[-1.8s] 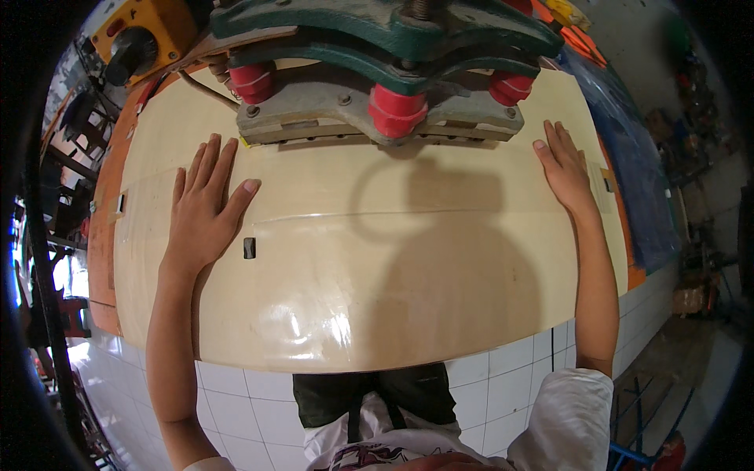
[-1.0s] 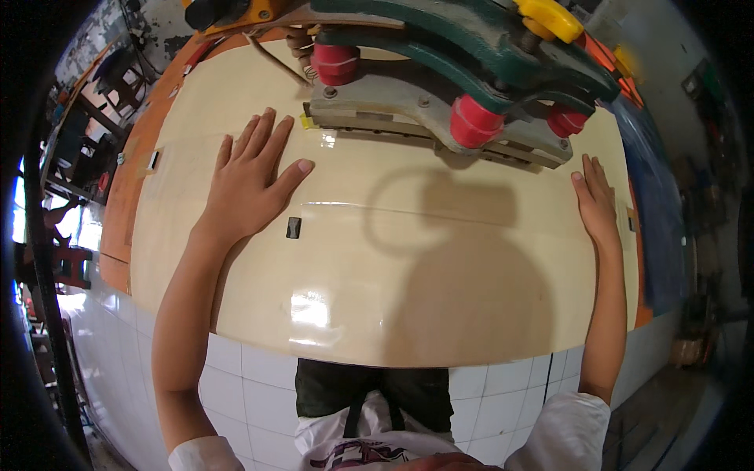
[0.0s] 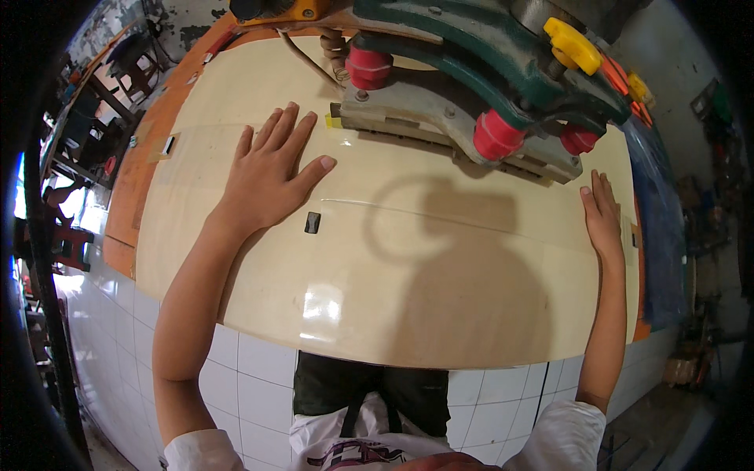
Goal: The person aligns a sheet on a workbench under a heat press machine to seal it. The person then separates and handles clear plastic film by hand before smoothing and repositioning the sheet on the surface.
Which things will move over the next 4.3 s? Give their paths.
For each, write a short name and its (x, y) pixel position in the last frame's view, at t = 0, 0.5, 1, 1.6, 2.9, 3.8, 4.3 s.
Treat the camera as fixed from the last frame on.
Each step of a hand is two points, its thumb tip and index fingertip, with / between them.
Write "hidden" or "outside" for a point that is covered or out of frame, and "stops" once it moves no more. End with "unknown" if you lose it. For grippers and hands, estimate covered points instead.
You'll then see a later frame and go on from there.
left hand: (324, 161)/(306, 113) (326, 162)/(306, 114) (322, 159)/(300, 116) (283, 121)/(282, 116) (268, 125)/(267, 121) (281, 124)/(276, 120) (281, 124)/(278, 120)

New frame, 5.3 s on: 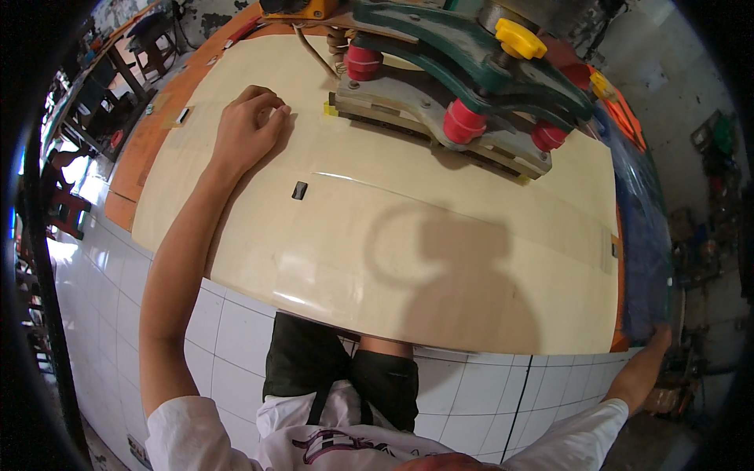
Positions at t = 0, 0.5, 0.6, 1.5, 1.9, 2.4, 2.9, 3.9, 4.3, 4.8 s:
clear plastic film sheet: hidden hidden hidden hidden hidden (663, 245) (676, 252) (575, 280) (455, 296) (404, 304)
left hand: (283, 109)/(279, 105) (285, 108)/(279, 105) (286, 108)/(280, 104) (283, 110)/(279, 107) (286, 107)/(283, 104) (288, 108)/(285, 105) (289, 107)/(287, 104) (287, 111)/(288, 106) (296, 114)/(296, 108) (299, 119)/(299, 113)
right hand: (659, 324)/(656, 328) (659, 327)/(656, 331) (659, 326)/(656, 330) (662, 326)/(659, 330) (665, 325)/(662, 328) (693, 281)/(697, 282) (729, 253)/(733, 244) (700, 330)/(705, 310) (549, 396)/(546, 395) (467, 380)/(455, 373)

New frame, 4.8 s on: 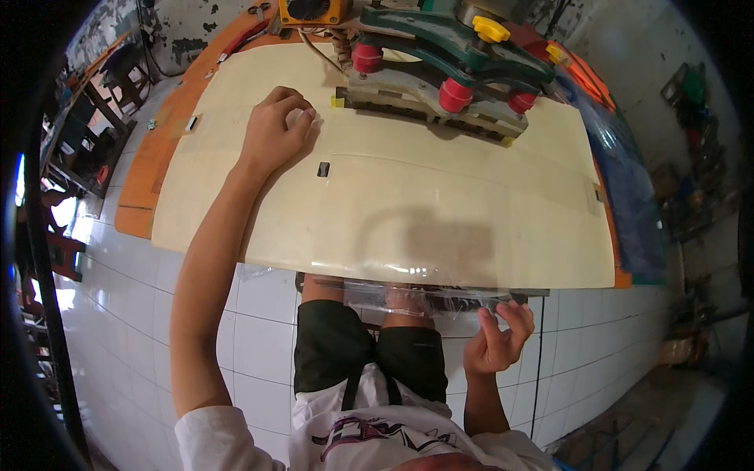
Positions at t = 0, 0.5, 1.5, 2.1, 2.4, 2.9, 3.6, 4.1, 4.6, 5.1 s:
clear plastic film sheet: (424, 259) (414, 257) (419, 285) (424, 312) (419, 315) (414, 297) (414, 304) (413, 301) (419, 307) (412, 317)
left hand: (309, 113)/(307, 109) (309, 112)/(307, 108) (436, 348)/(434, 314) (397, 382)/(407, 376) (392, 388)/(403, 382) (415, 359)/(424, 349) (398, 368)/(408, 360) (402, 374)/(410, 363) (405, 372)/(416, 361) (398, 382)/(407, 371)
right hand: (493, 321)/(482, 313) (448, 309)/(439, 295) (446, 341)/(440, 331) (538, 290)/(517, 293) (545, 280)/(530, 299) (446, 321)/(457, 264) (564, 234)/(570, 212) (533, 215)/(535, 190) (558, 324)/(557, 318) (497, 305)/(435, 312)

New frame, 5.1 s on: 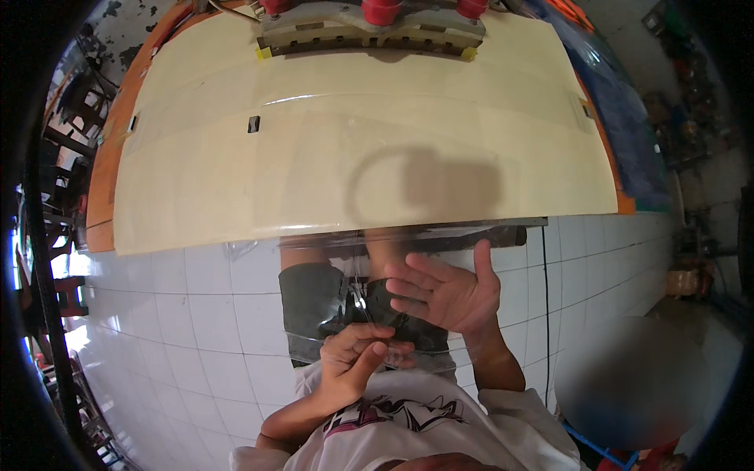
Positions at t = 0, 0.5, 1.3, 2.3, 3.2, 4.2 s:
clear plastic film sheet: (383, 268) (378, 267) (381, 256) (367, 231) (376, 242) (381, 245)
left hand: (379, 346)/(388, 332) (372, 358)/(383, 344) (359, 353)/(368, 340) (376, 295)/(383, 278) (385, 328)/(393, 313) (380, 331)/(388, 320)
right hand: (483, 242)/(407, 260) (485, 224)/(409, 230) (582, 225)/(538, 188) (496, 266)/(493, 275) (461, 213)/(468, 156) (458, 182)/(466, 138)

